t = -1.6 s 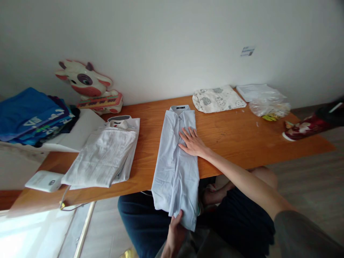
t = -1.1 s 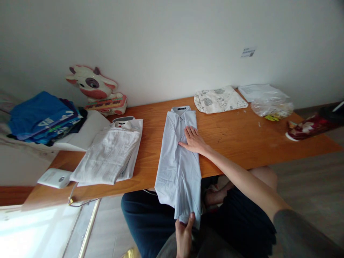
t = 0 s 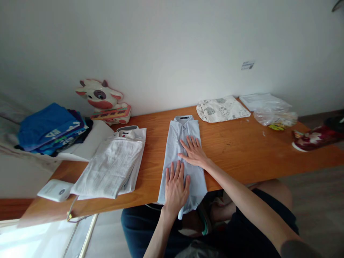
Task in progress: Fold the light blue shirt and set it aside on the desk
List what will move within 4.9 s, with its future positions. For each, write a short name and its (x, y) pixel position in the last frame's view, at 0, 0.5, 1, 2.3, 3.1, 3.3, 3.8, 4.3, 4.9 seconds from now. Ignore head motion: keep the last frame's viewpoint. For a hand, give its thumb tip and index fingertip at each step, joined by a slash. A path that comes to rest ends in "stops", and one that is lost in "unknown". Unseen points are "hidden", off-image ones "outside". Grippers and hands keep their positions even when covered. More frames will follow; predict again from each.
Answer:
light blue shirt: (182, 159) (184, 162) (187, 164) (188, 164) (191, 188) (196, 195) (193, 208) (189, 163) (189, 163)
left hand: (188, 177)/(185, 163) (189, 176)/(185, 161) (178, 131)/(174, 125) (183, 209)/(182, 209) outside/(186, 240) outside outside (174, 141)/(172, 141) (172, 158)/(168, 149)
right hand: (180, 155)/(182, 140) (178, 150)/(180, 137) (182, 129)/(186, 122) (206, 204)/(205, 202) (240, 251)/(231, 233) outside/(241, 257) outside (191, 142)/(192, 135) (199, 148)/(193, 138)

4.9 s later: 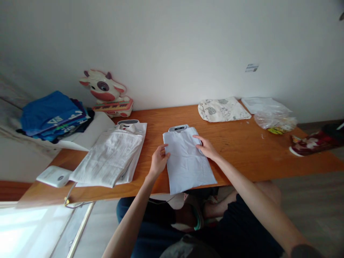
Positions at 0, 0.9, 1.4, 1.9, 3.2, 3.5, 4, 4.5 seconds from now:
light blue shirt: (187, 160) (186, 157) (187, 159) (188, 163) (191, 175) (191, 175) (190, 175) (189, 161)
left hand: (170, 153)/(166, 144) (172, 187)/(169, 186) (175, 194)/(174, 195) (175, 196)/(175, 203) (174, 197)/(170, 211) (173, 196)/(167, 212) (184, 163)/(183, 153) (184, 152)/(183, 142)
right hand: (197, 146)/(192, 136) (199, 173)/(200, 159) (213, 183)/(216, 180) (214, 186)/(218, 189) (219, 191)/(222, 190) (216, 185)/(217, 183) (188, 159)/(187, 148) (186, 150)/(188, 139)

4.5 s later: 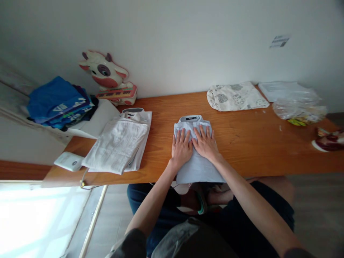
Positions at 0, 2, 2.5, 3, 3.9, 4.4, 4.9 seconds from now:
light blue shirt: (196, 152) (195, 142) (194, 150) (193, 139) (192, 131) (193, 139) (194, 149)
left hand: (191, 143)/(189, 132) (192, 136)/(188, 124) (195, 154)/(194, 141) (193, 150)/(192, 139) (193, 145)/(190, 134) (193, 156)/(191, 144) (177, 164)/(176, 152)
right hand: (193, 140)/(195, 129) (195, 132)/(193, 124) (200, 153)/(199, 140) (199, 148)/(199, 137) (197, 143)/(198, 132) (198, 154)/(199, 141) (206, 164)/(208, 150)

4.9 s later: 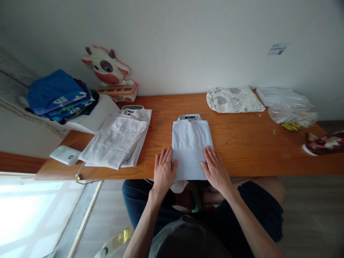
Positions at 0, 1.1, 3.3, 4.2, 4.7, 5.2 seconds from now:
light blue shirt: (192, 148) (194, 152) (234, 95) stops
white pinstriped shirt: (117, 139) (117, 139) (117, 139) (119, 129) (199, 154) (197, 147)
left hand: (175, 161)/(174, 150) (173, 183)/(175, 191) (189, 124)/(189, 123) (114, 146)/(113, 145) (197, 155)/(197, 147) (179, 142)/(176, 138)
right hand: (203, 163)/(205, 149) (223, 181)/(222, 192) (254, 125)/(254, 119) (241, 142)/(242, 132) (242, 141)/(241, 133) (212, 146)/(216, 144)

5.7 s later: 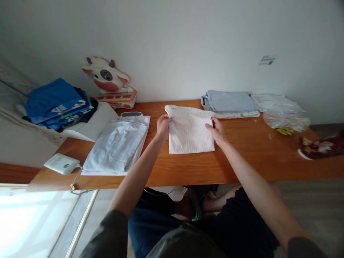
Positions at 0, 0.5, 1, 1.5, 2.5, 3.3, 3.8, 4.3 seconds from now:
white pinstriped shirt: (191, 130) (191, 151) (190, 169) (189, 156) (186, 157) (188, 158) (194, 160) (192, 160)
left hand: (172, 122)/(172, 120) (188, 159)/(181, 163) (143, 164)/(139, 165) (175, 183)/(175, 184) (99, 155)/(109, 148) unknown
right hand: (206, 126)/(208, 124) (200, 160)/(207, 162) (239, 160)/(242, 159) (206, 185)/(206, 186) (219, 169)/(216, 160) (234, 138)/(239, 133) (215, 148)/(218, 137) (184, 156)/(183, 143)

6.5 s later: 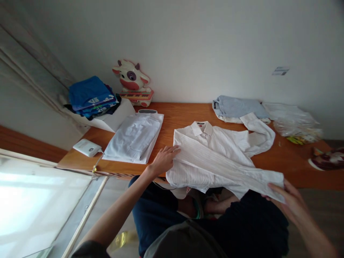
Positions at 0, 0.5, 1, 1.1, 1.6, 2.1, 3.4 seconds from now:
white pinstriped shirt: (209, 158) (206, 158) (200, 155) (198, 156) (196, 156) (195, 156) (198, 156)
left hand: (170, 160)/(182, 150) (176, 152)/(179, 146) (182, 138)/(179, 129) (180, 138)/(179, 129) stops

